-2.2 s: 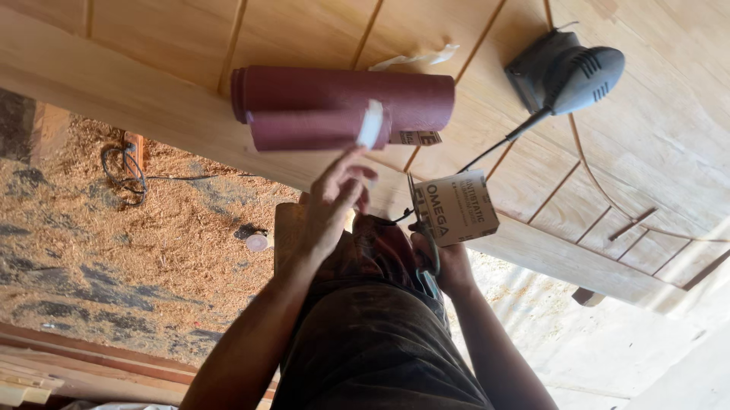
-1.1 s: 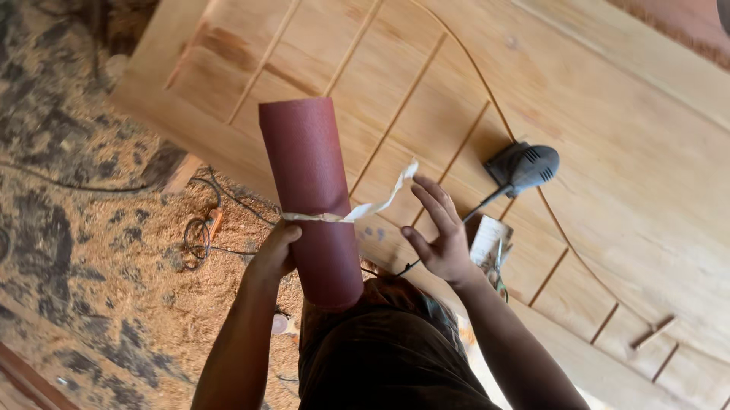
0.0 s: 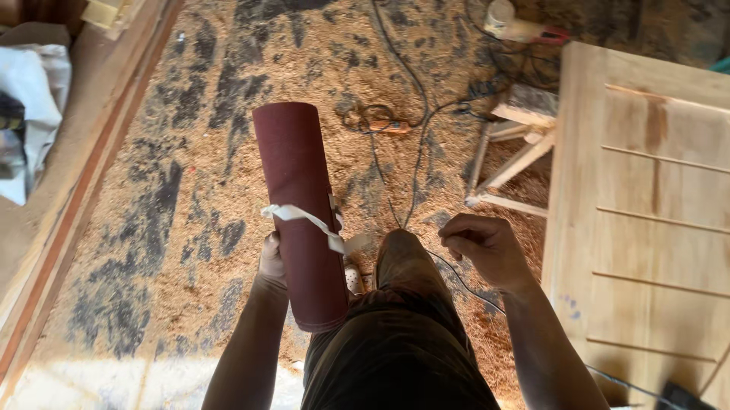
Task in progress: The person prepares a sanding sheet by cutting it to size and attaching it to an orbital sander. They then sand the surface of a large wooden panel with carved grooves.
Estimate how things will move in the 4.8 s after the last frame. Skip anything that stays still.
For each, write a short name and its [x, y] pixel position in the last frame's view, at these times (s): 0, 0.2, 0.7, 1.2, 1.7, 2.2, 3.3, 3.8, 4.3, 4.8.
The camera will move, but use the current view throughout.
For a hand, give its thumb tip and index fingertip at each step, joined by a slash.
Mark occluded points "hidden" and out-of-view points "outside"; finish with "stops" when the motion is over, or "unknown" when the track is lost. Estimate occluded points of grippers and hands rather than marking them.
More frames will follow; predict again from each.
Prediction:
maroon sandpaper roll: [301, 216] [287, 186] outside outside outside outside outside outside outside outside
left hand: [277, 237]/[319, 227] [266, 210]/[296, 191] [225, 38]/[251, 46] outside outside outside outside outside unknown
right hand: [445, 242]/[439, 233] [386, 212]/[381, 189] [320, 51]/[313, 38] outside outside outside outside outside outside outside

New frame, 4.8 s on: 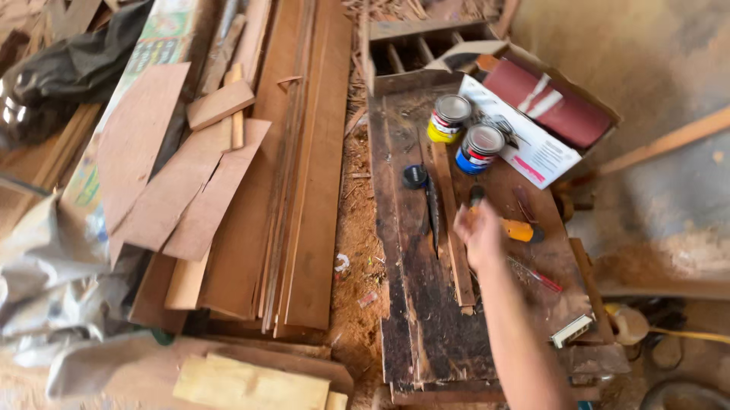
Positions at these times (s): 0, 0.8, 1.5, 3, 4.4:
right hand: [482, 198]/[473, 201] outside outside outside outside

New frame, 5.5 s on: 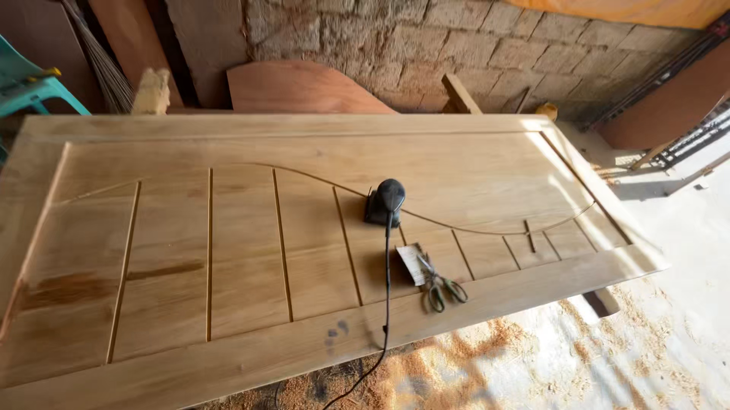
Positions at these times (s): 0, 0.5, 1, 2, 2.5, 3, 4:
cut sandpaper sheet: [411, 264] [396, 239] [387, 240] [456, 192] [426, 209] [433, 200] [463, 168]
dark blue palm sander: [387, 203] [381, 176] [355, 192] [393, 240] [393, 245] [404, 231] [418, 209]
left hand: [353, 374]/[351, 368] [404, 186]/[381, 157] [366, 174]/[358, 170] [377, 226]/[403, 228] [384, 220]/[406, 221] [391, 209]/[406, 204] [401, 189]/[428, 195]
right hand: [402, 382]/[403, 384] [415, 247]/[422, 225] [416, 219]/[410, 215] [476, 192]/[470, 173] [462, 223]/[446, 181] [449, 192]/[447, 173] [474, 150]/[469, 110]

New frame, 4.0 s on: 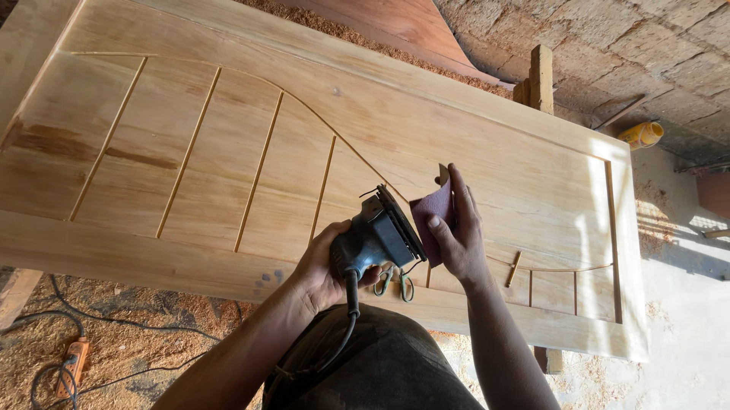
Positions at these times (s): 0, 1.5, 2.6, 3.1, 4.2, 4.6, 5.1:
cut sandpaper sheet: [433, 219] [435, 222] [441, 217] [435, 214] [432, 216] [430, 217] [395, 216]
dark blue palm sander: [375, 237] [375, 239] [377, 237] [377, 237] [377, 240] [380, 237] [360, 245]
left hand: [345, 220]/[375, 235] [345, 230]/[361, 247] [349, 228]/[369, 246] [349, 229]/[364, 244] [351, 232]/[368, 249] [355, 227]/[373, 247] [341, 236]/[361, 249]
right hand: [425, 220]/[451, 169] [413, 233]/[465, 182] [414, 228]/[476, 179] [411, 226]/[469, 176] [407, 231]/[462, 178] [427, 224]/[475, 178] [390, 227]/[424, 199]

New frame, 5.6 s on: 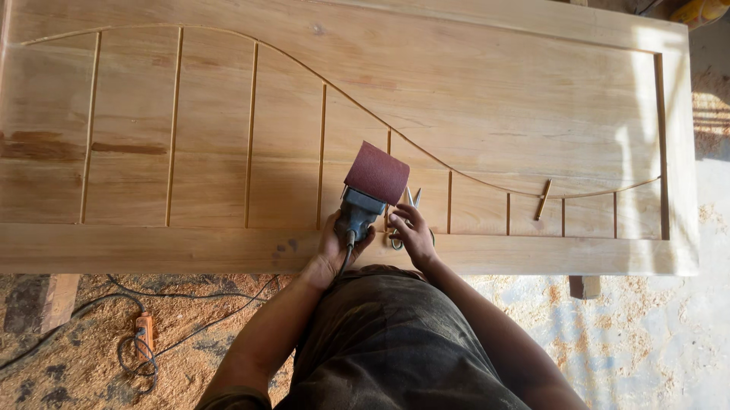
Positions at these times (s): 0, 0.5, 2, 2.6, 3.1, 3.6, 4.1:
left hand: [337, 208]/[364, 213] [344, 218]/[367, 234] [345, 206]/[341, 195] stops
right hand: [395, 211]/[399, 202] [377, 210]/[386, 193] [387, 209]/[392, 194] [386, 209]/[386, 191] [392, 200]/[392, 195] [392, 201]/[392, 196] [389, 210]/[391, 195]

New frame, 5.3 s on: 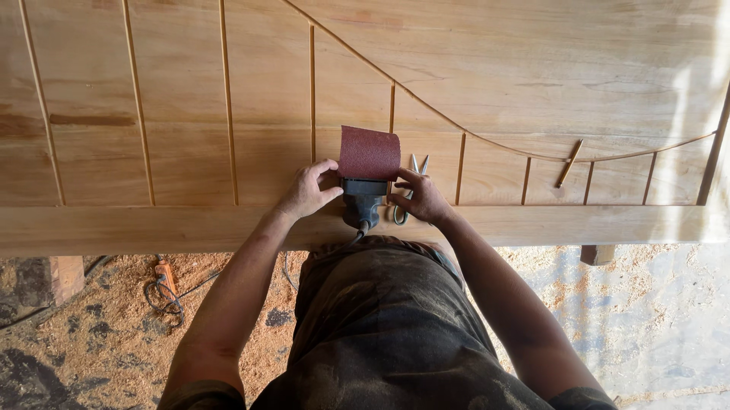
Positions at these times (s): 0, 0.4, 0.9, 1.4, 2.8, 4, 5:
cut sandpaper sheet: [370, 154] [370, 152] [370, 150] [370, 151] [374, 162] [375, 226] [361, 230]
dark blue palm sander: [363, 200] [362, 199] [362, 197] [362, 198] [362, 208] [369, 184] [353, 184]
left hand: [341, 190]/[339, 169] [341, 190]/[340, 169] [340, 187]/[337, 168] [338, 185]/[337, 168] [345, 173]/[342, 174] [350, 186]/[348, 165] [334, 184]/[329, 165]
right hand: [389, 198]/[387, 172] [388, 196]/[386, 170] [390, 191]/[388, 173] [391, 189]/[390, 174] [396, 182]/[395, 183] [391, 189]/[394, 166] [389, 234]/[385, 220]

